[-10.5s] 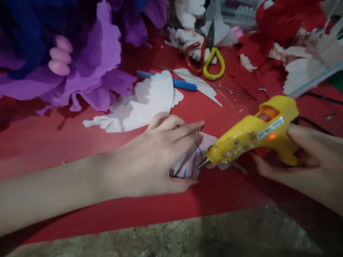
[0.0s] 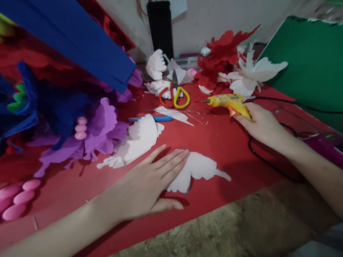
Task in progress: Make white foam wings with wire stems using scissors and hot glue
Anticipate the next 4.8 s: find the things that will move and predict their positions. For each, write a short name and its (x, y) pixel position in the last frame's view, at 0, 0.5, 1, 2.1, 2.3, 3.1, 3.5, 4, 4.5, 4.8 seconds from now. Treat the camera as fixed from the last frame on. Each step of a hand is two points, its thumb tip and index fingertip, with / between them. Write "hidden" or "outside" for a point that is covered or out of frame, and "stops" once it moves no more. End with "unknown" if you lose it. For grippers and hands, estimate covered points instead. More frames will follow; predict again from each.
yellow hot glue gun: (232, 102) (228, 104) (227, 111) stops
thin wire: hidden hidden hidden hidden hidden hidden hidden (148, 106) (160, 94) (192, 103)
left hand: (185, 210)/(187, 161) (182, 219)/(196, 177) (180, 209)/(191, 178) (175, 183)/(183, 176) (176, 184)/(183, 177) (215, 208)/(188, 158) (212, 205)/(193, 160) (210, 202)/(193, 160) (210, 201)/(193, 160) (206, 196)/(190, 160)
right hand: (234, 116)/(237, 114) (233, 117)/(234, 112) (210, 161)/(192, 151) (207, 216)/(183, 189) (208, 201)/(190, 189) (172, 111)/(171, 113) (176, 112)/(176, 115) (168, 106)/(167, 110) (184, 87)/(183, 90) (196, 101)/(199, 102)

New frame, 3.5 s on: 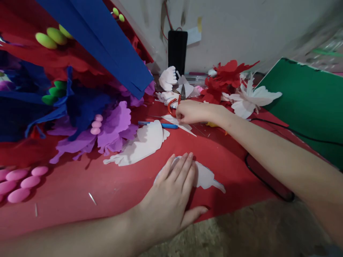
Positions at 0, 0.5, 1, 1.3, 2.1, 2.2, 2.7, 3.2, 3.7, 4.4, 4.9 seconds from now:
white foam wings with blue outline: (197, 174) (197, 174) (197, 174) (197, 174) (188, 184) (189, 184) (189, 184) (189, 184) (190, 184) (188, 181) (181, 189)
thin wire: hidden (159, 113) (171, 104) (200, 116) (191, 161) (190, 162) (196, 158) (197, 159) (196, 161) (196, 168) (191, 162)
left hand: (209, 212)/(193, 167) (208, 209)/(194, 168) (208, 208)/(194, 168) (204, 202)/(191, 168) (175, 189)/(184, 197) (175, 190)/(183, 195) (170, 195)/(187, 200) (172, 197)/(188, 203) (172, 198)/(188, 205) (169, 191)/(194, 193) (192, 167)/(189, 173)
right hand: (182, 121)/(182, 124) (176, 115)/(175, 119) (193, 101)/(192, 104) (203, 115)/(206, 116) (187, 153)/(185, 149) (187, 153)/(186, 149) (192, 152)/(191, 149) (194, 153)/(194, 150) (194, 163)/(194, 167) (196, 163)/(197, 168) (194, 160)/(190, 163)

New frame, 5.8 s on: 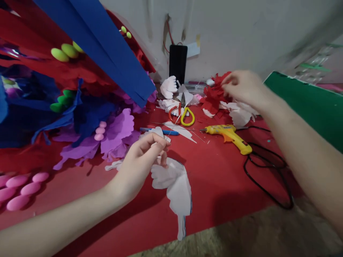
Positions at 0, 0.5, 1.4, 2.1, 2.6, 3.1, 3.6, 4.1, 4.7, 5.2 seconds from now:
red and yellow scissors: (182, 111) (182, 112) (244, 128) (224, 145) (214, 154) (204, 111) (174, 108) stops
thin wire: (175, 125) (188, 132) (175, 108) (192, 135) (184, 140) (196, 162) (195, 163) (191, 158) (186, 152) (193, 154)
left hand: (167, 147)/(166, 153) (175, 155)/(173, 163) (170, 127)/(172, 130) (185, 142)/(188, 149) (183, 141)/(183, 148) (193, 158)/(195, 166) (195, 162)/(193, 170) (196, 162)/(193, 172) (187, 153)/(191, 142) (182, 156)/(188, 138)
right hand: (219, 90)/(215, 91) (173, 110)/(176, 110) (246, 156)/(214, 132) unknown

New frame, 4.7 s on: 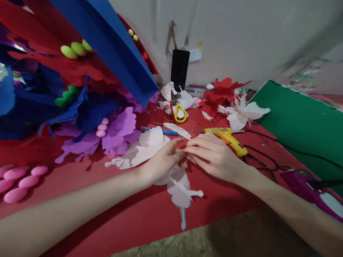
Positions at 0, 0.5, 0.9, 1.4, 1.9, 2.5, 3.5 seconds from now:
white foam wings with blue outline: (179, 186) (179, 186) (180, 175) (182, 182) stops
thin wire: (185, 151) (192, 153) (206, 145) (194, 168) (185, 180) stops
left hand: (186, 152)/(190, 142) (181, 155)/(187, 138) (186, 200)/(196, 195) (176, 168)/(178, 168) (174, 168)/(172, 173) (176, 173)/(183, 173) (177, 175)/(179, 176)
right hand: (191, 153)/(185, 155) (199, 155)/(192, 157) (213, 144)/(208, 147) (200, 164)/(196, 165) (189, 168)/(192, 168) (198, 188)/(189, 189) (183, 193)/(187, 167)

